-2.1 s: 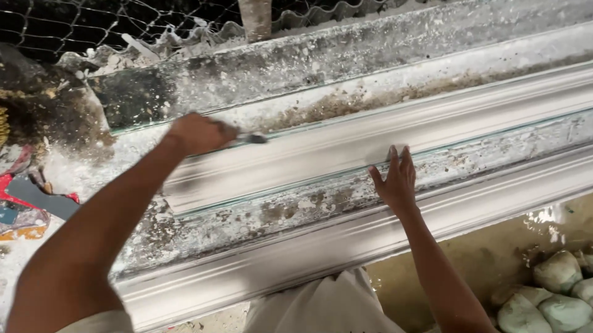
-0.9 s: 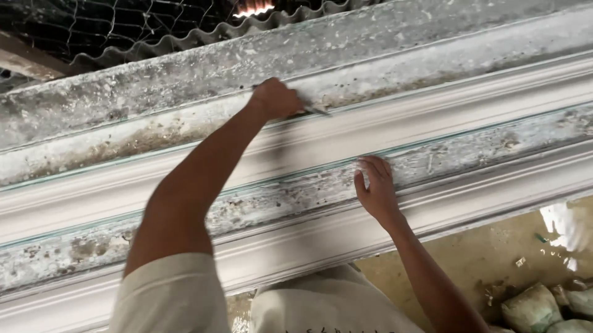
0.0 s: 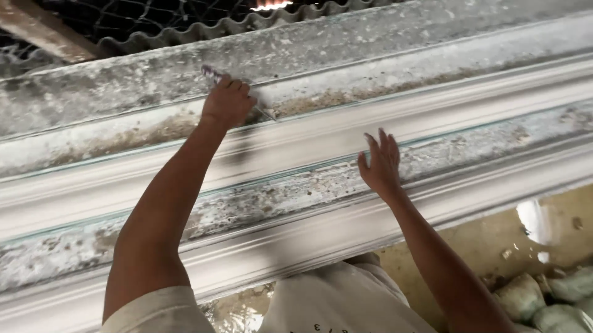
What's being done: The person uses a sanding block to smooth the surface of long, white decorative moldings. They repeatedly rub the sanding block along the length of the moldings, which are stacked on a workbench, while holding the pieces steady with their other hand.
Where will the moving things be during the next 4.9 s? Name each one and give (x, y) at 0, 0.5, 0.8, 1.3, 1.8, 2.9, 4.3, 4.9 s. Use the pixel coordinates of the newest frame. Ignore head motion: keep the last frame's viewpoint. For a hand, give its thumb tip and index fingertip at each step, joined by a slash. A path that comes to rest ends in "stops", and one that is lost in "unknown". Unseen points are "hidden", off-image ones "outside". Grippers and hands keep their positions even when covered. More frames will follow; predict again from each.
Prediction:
metal putty scraper with dark handle: (240, 94) (270, 109) (389, 78) (428, 71) (419, 81) (577, 44) outside outside
left hand: (245, 105)/(249, 103) (268, 115)/(276, 109) (386, 89)/(389, 86) (424, 82)/(426, 78) (418, 88)/(423, 82) (578, 47)/(576, 46) outside outside
right hand: (362, 154)/(367, 135) (405, 154)/(415, 136) (459, 135)/(469, 116) (529, 113)/(540, 94) (529, 114)/(544, 94) outside outside outside

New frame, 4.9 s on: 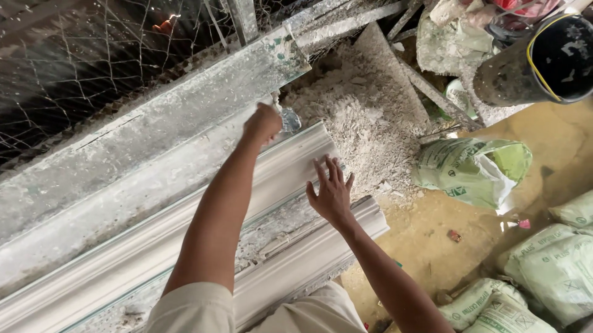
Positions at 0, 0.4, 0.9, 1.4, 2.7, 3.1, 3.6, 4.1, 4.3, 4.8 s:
metal putty scraper with dark handle: (278, 121) (238, 125) (267, 128) (256, 144) (252, 129) (268, 116) (271, 120) (211, 155) (164, 237) outside
left hand: (276, 119)/(254, 105) (247, 125)/(238, 126) (259, 132)/(264, 116) (237, 154)/(239, 148) (255, 136)/(245, 118) (274, 122)/(272, 123) (268, 119)/(269, 126) (214, 153)/(197, 176) (163, 262)/(156, 244) outside
right hand: (309, 182)/(316, 159) (308, 183)/(315, 160) (310, 184)/(314, 158) (313, 184)/(318, 166) (314, 216)/(314, 205) (324, 218)/(324, 206) (323, 217)/(323, 205) (329, 209)/(331, 198) (299, 229)/(297, 218) outside

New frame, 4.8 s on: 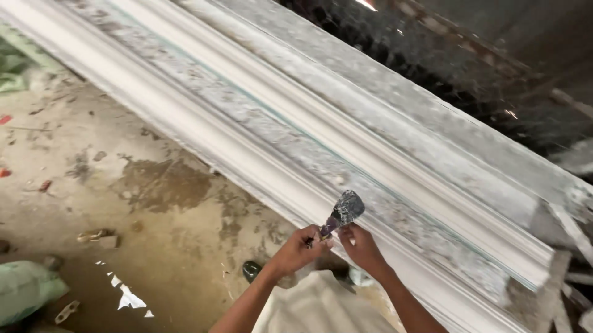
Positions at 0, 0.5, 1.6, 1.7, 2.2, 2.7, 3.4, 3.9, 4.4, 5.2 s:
metal putty scraper with dark handle: (336, 220) (157, 213) (56, 36) (44, 24) outside outside outside outside outside outside
left hand: (328, 241)/(316, 247) (152, 238)/(164, 230) (31, 51)/(30, 46) (19, 31)/(9, 21) outside outside outside outside outside outside
right hand: (340, 234)/(339, 229) (193, 220)/(195, 217) (59, 49)/(63, 37) (43, 33)/(50, 24) outside outside outside outside outside outside

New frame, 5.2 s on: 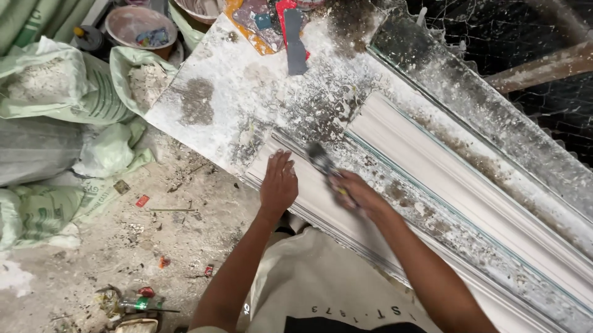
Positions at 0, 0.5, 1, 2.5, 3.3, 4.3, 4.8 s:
metal putty scraper with dark handle: (330, 172) (362, 193) (330, 171) (279, 145) (299, 148) (299, 161) (358, 197)
left hand: (292, 173)/(291, 162) (292, 172)/(291, 162) (291, 174)/(290, 165) (275, 176)/(282, 163) (297, 152)/(295, 141) (277, 151)/(303, 157) (349, 200)/(346, 194)
right hand: (331, 178)/(327, 183) (361, 198)/(357, 199) (333, 186)/(331, 186) (290, 161)/(284, 160) (390, 250)/(428, 265) stops

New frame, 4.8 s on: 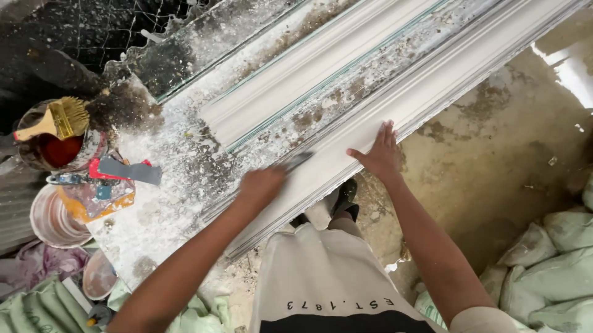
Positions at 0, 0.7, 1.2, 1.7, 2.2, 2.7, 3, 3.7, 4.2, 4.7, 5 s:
metal putty scraper with dark handle: (284, 167) (363, 111) (266, 170) (401, 79) (319, 133) (367, 101) (359, 105) (363, 116) (416, 77) (417, 77) outside
left hand: (282, 179)/(279, 177) (358, 122)/(358, 123) (266, 176)/(257, 178) (399, 86)/(390, 92) (322, 137)/(309, 144) (370, 109)/(374, 86) (364, 108)/(363, 103) (346, 130)/(353, 116) (406, 90)/(407, 90) (404, 90)/(412, 78) (517, 7)/(513, 6)
right hand: (346, 151)/(386, 122) (348, 153)/(386, 125) (355, 154)/(381, 124) (431, 99)/(458, 70) (423, 106)/(455, 72) (428, 105)/(459, 72) (428, 104)/(460, 72) (429, 103)/(462, 70) (433, 101)/(462, 71) (454, 108)/(458, 78) (506, 57)/(505, 39)

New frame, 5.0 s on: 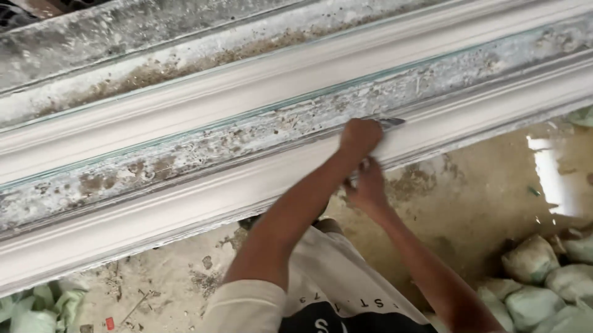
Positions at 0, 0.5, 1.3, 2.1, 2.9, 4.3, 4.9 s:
metal putty scraper with dark handle: (380, 126) (170, 177) (193, 173) (307, 140) (438, 103) (353, 135) (239, 160)
left hand: (363, 133)/(362, 130) (162, 188)/(161, 180) (181, 186)/(176, 182) (300, 153)/(303, 127) (426, 112)/(437, 96) (334, 145)/(347, 134) (232, 170)/(224, 166)
right hand: (339, 180)/(349, 159) (347, 161)/(384, 138) (348, 163)/(387, 138) (348, 165)/(386, 142) (430, 145)/(445, 125) (440, 137)/(483, 110) (441, 139)/(483, 111)

